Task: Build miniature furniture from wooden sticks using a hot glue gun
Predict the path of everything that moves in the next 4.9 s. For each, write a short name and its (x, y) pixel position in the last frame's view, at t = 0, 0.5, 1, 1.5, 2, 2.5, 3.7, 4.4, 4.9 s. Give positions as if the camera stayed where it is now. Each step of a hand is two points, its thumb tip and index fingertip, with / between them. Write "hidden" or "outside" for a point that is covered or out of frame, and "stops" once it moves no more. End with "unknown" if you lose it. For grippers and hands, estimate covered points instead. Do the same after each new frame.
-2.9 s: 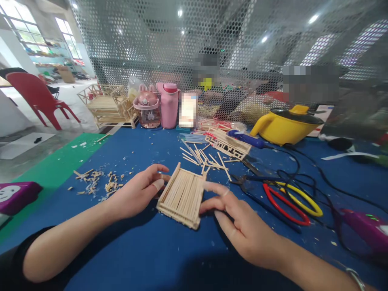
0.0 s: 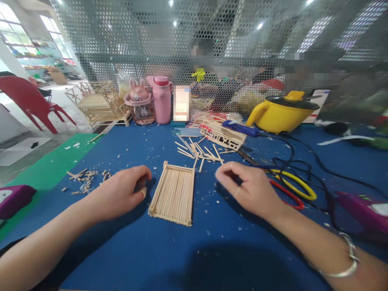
wooden stick furniture panel: (174, 194) (174, 194) (174, 194) (173, 194) (173, 194) (171, 196) (169, 198) (175, 214) (175, 214)
thin wooden stick: (218, 154) (215, 149) (180, 225) (210, 234) (208, 223) (174, 222) (163, 222) (225, 237) (206, 193)
left hand: (144, 187)/(151, 182) (151, 178)/(155, 179) (138, 194)/(151, 187) (149, 218)/(159, 203) (149, 218)/(159, 205) (152, 220)/(160, 207) (152, 216)/(157, 211) (224, 237)/(221, 221) (194, 195)/(190, 211)
right hand: (221, 174)/(216, 174) (226, 157)/(227, 163) (213, 225)/(206, 224) (242, 240)/(235, 233) (232, 230)/(228, 225) (208, 221)/(203, 223) (192, 220)/(187, 222) (243, 235)/(237, 231) (248, 192)/(243, 175)

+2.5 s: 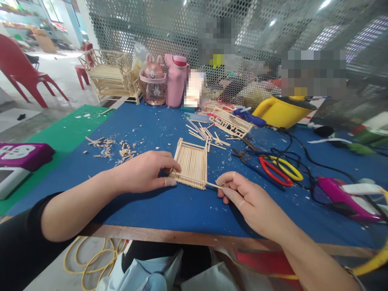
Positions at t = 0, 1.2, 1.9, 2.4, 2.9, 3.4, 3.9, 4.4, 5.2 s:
wooden stick furniture panel: (192, 164) (192, 164) (219, 161) stops
thin wooden stick: (199, 180) (189, 180) (269, 177) (257, 146) (235, 79) (337, 119) (235, 107) (240, 125) hidden
blue-handled cutting pliers: (250, 159) (250, 159) (250, 159) (250, 159) (261, 119) (257, 135) (227, 144) (227, 148) (230, 145)
left hand: (176, 181)/(180, 174) (176, 178)/(178, 176) (249, 185)/(241, 179) (223, 157)/(216, 171) (219, 107)/(215, 122) (275, 138)/(257, 159) (220, 121)/(219, 134) (225, 130)/(224, 144) (219, 132)/(214, 147)
right hand: (223, 185)/(218, 188) (209, 184)/(204, 186) (261, 186)/(255, 184) (259, 164)/(255, 152) (285, 119)/(278, 125) (256, 168)/(237, 124) (242, 160)/(221, 134) (239, 162)/(220, 141) (235, 166)/(222, 157)

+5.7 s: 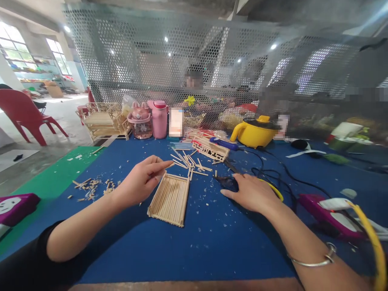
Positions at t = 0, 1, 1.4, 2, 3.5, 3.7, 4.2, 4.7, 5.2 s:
wooden stick furniture panel: (170, 199) (170, 199) (169, 198) (167, 197) (173, 192) (176, 192) (178, 191) (180, 201) (180, 201)
thin wooden stick: hidden (163, 204) (161, 207) (162, 209) (176, 208) (177, 208) (192, 199) (217, 199) (188, 168)
blue-handled cutting pliers: (227, 183) (228, 181) (228, 181) (228, 181) (228, 181) (228, 181) (228, 181) (228, 181) (231, 163)
left hand: (165, 170)/(175, 163) (149, 216)/(161, 186) (152, 213)/(164, 185) (150, 210)/(164, 185) (165, 212)/(170, 196) (166, 211)/(168, 195) (165, 213)/(168, 195) (209, 201)/(210, 204) (187, 166)/(190, 177)
right hand: (224, 187)/(234, 178) (173, 207)/(174, 214) (172, 208)/(174, 216) (172, 212)/(174, 220) (188, 212)/(193, 211) (195, 207)/(191, 209) (210, 201)/(209, 206) (224, 197)/(221, 200) (234, 170)/(237, 182)

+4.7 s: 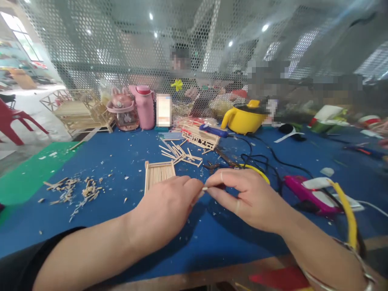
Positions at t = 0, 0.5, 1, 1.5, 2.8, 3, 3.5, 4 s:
thin wooden stick: (204, 189) (172, 158) (197, 187) (162, 143) (173, 154) (173, 154) (173, 158) hidden
blue-handled cutting pliers: (219, 167) (221, 150) (205, 161) (216, 145) (192, 161) (192, 161) (191, 163) (192, 171)
left hand: (195, 192)/(197, 195) (170, 155)/(175, 168) (194, 180)/(190, 203) (162, 142)/(171, 153) (172, 155)/(183, 160) (172, 155)/(181, 164) (173, 157)/(179, 170) (172, 161)/(176, 171)
right hand: (211, 186)/(209, 189) (222, 156)/(226, 169) (184, 201)/(168, 164) (209, 179)/(193, 139) (206, 180)/(182, 147) (206, 181)/(182, 148) (205, 181)/(180, 152) (199, 185)/(177, 161)

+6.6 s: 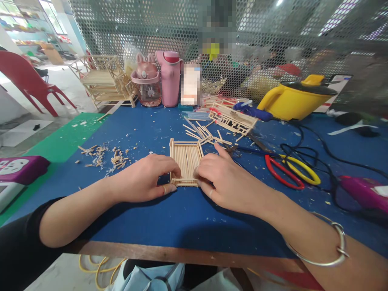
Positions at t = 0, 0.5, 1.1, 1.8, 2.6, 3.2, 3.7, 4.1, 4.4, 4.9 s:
wooden stick furniture panel: (186, 162) (188, 163) (190, 155) (195, 153) (198, 155) (203, 148) (226, 142) (226, 143) (232, 138) (206, 136)
thin wooden stick: (184, 180) (188, 182) (187, 179) (188, 180) (194, 180) (189, 174) (194, 165) (193, 169) (196, 177) (194, 173)
left hand: (175, 186)/(179, 180) (179, 184)/(180, 185) (180, 185)/(184, 181) (183, 187)/(187, 178) (184, 181)/(186, 182) (180, 178)/(184, 177) (184, 174)/(186, 174) (186, 179)/(188, 177) (196, 180)/(200, 180) (200, 175)/(201, 174)
right hand: (201, 179)/(205, 188) (202, 187)/(198, 184) (203, 175)/(204, 182) (203, 175)/(203, 182) (209, 183)/(205, 178) (208, 177)/(205, 148) (216, 166)/(217, 158) (214, 168)/(212, 161) (220, 169)/(211, 167) (210, 167)/(200, 158)

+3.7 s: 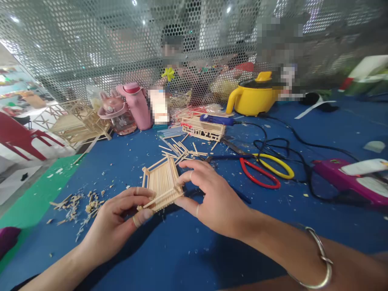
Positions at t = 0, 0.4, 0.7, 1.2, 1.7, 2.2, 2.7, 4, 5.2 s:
wooden stick furniture panel: (162, 183) (164, 181) (170, 175) (159, 175) (152, 177) (151, 178) (153, 180) (139, 187) (138, 192)
thin wooden stick: (159, 198) (159, 202) (168, 207) (164, 204) (161, 200) (158, 200) (159, 200) hidden (142, 198)
left hand: (151, 209)/(156, 207) (155, 214)/(160, 210) (167, 211)/(173, 208) (168, 206)/(172, 203) (159, 206)/(168, 203) (160, 206)/(169, 203) (158, 206)/(167, 207) (157, 217)/(164, 219) (148, 210)/(156, 202)
right hand: (179, 194)/(178, 186) (178, 196)/(174, 190) (178, 201)/(168, 201) (170, 199)/(158, 194) (165, 198)/(156, 190) (163, 200)/(153, 192) (163, 200)/(152, 193) (154, 214)/(147, 212) (159, 211)/(157, 185)

